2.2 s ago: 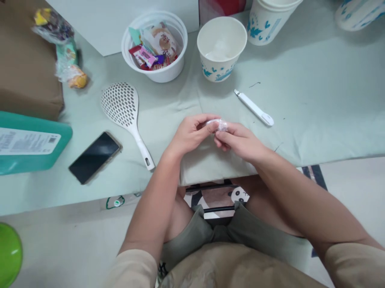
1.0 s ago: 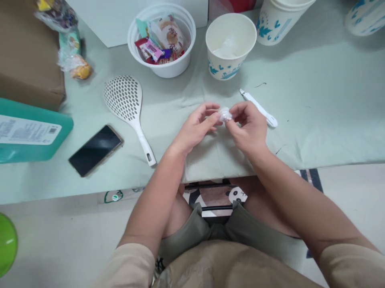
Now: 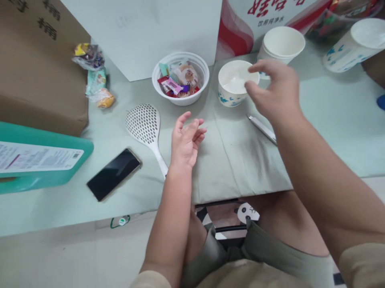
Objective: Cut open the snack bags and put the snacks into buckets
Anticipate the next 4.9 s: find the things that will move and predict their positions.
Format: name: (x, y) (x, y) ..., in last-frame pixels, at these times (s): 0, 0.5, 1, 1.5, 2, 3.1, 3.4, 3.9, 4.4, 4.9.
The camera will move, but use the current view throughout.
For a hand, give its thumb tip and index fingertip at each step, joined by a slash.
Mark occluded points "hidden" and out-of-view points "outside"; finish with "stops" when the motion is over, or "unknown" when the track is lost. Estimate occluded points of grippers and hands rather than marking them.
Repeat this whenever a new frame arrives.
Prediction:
white utility knife: (263, 129) (263, 129) (263, 129) (263, 129) (263, 129) (244, 135) (241, 138) (236, 139) (232, 144) (252, 139)
yellow snack packets: (105, 99) (105, 99) (106, 104) (159, 124) (231, 133) (227, 127) (229, 125) (225, 124) (214, 118) (201, 119)
clear plastic film snack wrapper: (103, 98) (103, 98) (104, 104) (156, 123) (231, 133) (227, 127) (229, 126) (225, 124) (214, 119) (200, 120)
left hand: (197, 115)/(192, 116) (131, 132)/(136, 125) (110, 147)/(111, 131) (148, 128)/(157, 123) (231, 121)/(234, 123) (227, 123)/(225, 119) (228, 124)/(228, 120) (221, 121)/(223, 119) (208, 116)/(210, 112) (183, 118)/(196, 109)
right hand: (244, 85)/(247, 76) (156, 131)/(143, 131) (112, 116)/(101, 105) (153, 136)/(154, 130) (247, 140)/(248, 129) (244, 144)/(233, 140) (241, 146)/(233, 129) (238, 148)/(227, 132) (234, 153)/(222, 137) (248, 147)/(245, 136)

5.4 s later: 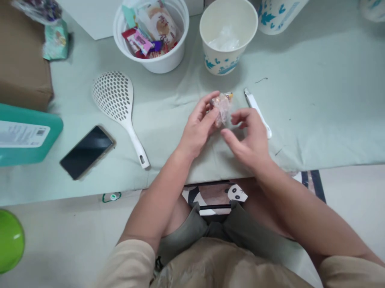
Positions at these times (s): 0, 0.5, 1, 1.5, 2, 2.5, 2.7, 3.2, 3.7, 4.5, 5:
yellow snack packets: (222, 106) (204, 109) (181, 109) (198, 112) (198, 123) (194, 126) (194, 134) (201, 116) (214, 120) (218, 120) (215, 124)
clear plastic film snack wrapper: (223, 110) (204, 109) (200, 107) (207, 124) (196, 142) (189, 139) (204, 125) (205, 99) (215, 108) (203, 112) (197, 116)
left hand: (218, 105)/(217, 95) (200, 103)/(200, 98) (161, 97)/(173, 95) (197, 113)/(196, 109) (201, 113)/(203, 114) (193, 112)/(200, 114) (193, 114)/(197, 122) (189, 103)/(197, 107) (212, 126)/(208, 123) (173, 104)/(168, 115) (177, 97)/(175, 117)
right hand: (224, 130)/(231, 119) (209, 116)/(209, 119) (222, 111)/(226, 113) (229, 117)/(228, 102) (206, 127)/(206, 128) (220, 113)/(217, 118) (232, 108)/(224, 110) (211, 117)/(212, 111) (210, 118)/(215, 116) (219, 117)/(221, 105) (216, 121)/(218, 112)

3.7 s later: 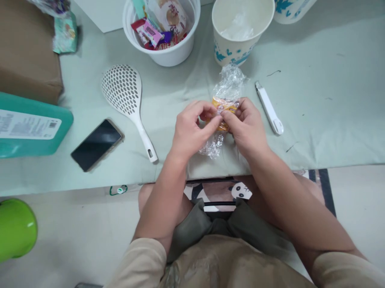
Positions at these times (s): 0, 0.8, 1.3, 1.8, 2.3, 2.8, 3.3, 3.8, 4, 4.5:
yellow snack packets: (224, 114) (226, 114) (224, 118) (229, 116) (245, 103) (231, 111) (230, 111) (238, 106) (246, 102) (243, 104)
clear plastic film snack wrapper: (226, 100) (212, 105) (206, 109) (216, 102) (223, 101) (212, 120) (202, 116) (203, 110) (204, 105) (200, 106)
left hand: (222, 119)/(218, 116) (182, 96)/(177, 107) (188, 88)/(184, 110) (223, 121)/(216, 105) (216, 138)/(204, 133) (195, 98)/(203, 109) (196, 116)/(198, 118) (177, 118)/(178, 115) (171, 117)/(174, 111) (159, 90)/(156, 99)
right hand: (219, 111)/(224, 109) (228, 111)/(230, 98) (225, 115)/(228, 105) (230, 108)/(234, 98) (251, 99)/(256, 94) (236, 105)/(237, 93) (211, 123)/(223, 98) (237, 105)/(232, 104) (252, 98)/(244, 97) (248, 101)/(241, 98)

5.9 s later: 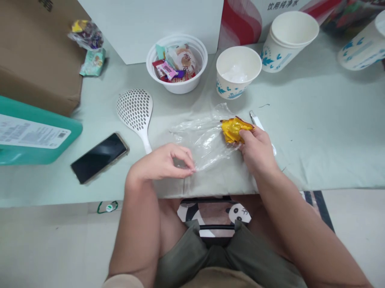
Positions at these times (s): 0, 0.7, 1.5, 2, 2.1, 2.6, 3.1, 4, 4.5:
yellow snack packets: (230, 133) (232, 133) (257, 121) (252, 112) (240, 97) (168, 57) (179, 61) stops
clear plastic film snack wrapper: (205, 140) (211, 157) (217, 152) (209, 153) (208, 153) (211, 157) (212, 156) (204, 147) (208, 146)
left hand: (194, 172)/(195, 176) (212, 153)/(212, 131) (211, 155)/(214, 130) (224, 154)/(228, 142) (222, 151)/(225, 139) (216, 144)/(219, 134) (207, 137)/(211, 126) (236, 163)/(230, 134) (231, 169)/(224, 131)

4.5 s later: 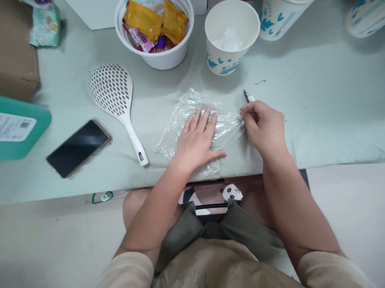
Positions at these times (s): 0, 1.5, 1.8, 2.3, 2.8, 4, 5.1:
clear plastic film snack wrapper: (199, 130) (203, 112) (203, 115) (209, 115) (211, 117) (212, 116) (209, 111)
left hand: (223, 154)/(216, 114) (168, 100)/(159, 94) (166, 97)/(167, 101) (181, 104)/(183, 105) (180, 108)/(182, 105) (155, 97)/(181, 108) (185, 117)/(172, 96)
right hand: (247, 117)/(239, 114) (232, 112)/(234, 99) (228, 118)/(224, 116) (230, 117)/(224, 111) (242, 108)/(234, 105) (289, 103)/(241, 120) (249, 105)/(248, 99)

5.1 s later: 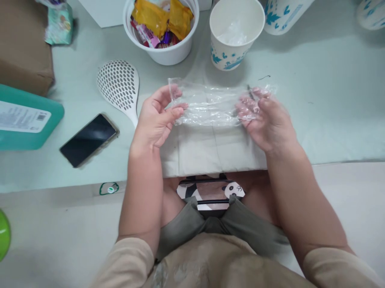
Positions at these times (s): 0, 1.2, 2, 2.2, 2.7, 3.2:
clear plastic film snack wrapper: (212, 105) (206, 110) (211, 114) stops
left hand: (188, 111)/(176, 90) (161, 78)/(175, 104) (184, 96)/(181, 104) (187, 103)/(183, 104) (179, 107)/(177, 107) (186, 113)/(182, 106)
right hand: (251, 99)/(250, 94) (226, 117)/(233, 102) (237, 108)/(237, 111) (241, 103)/(238, 106) (245, 106)/(248, 110) (236, 113)/(242, 108)

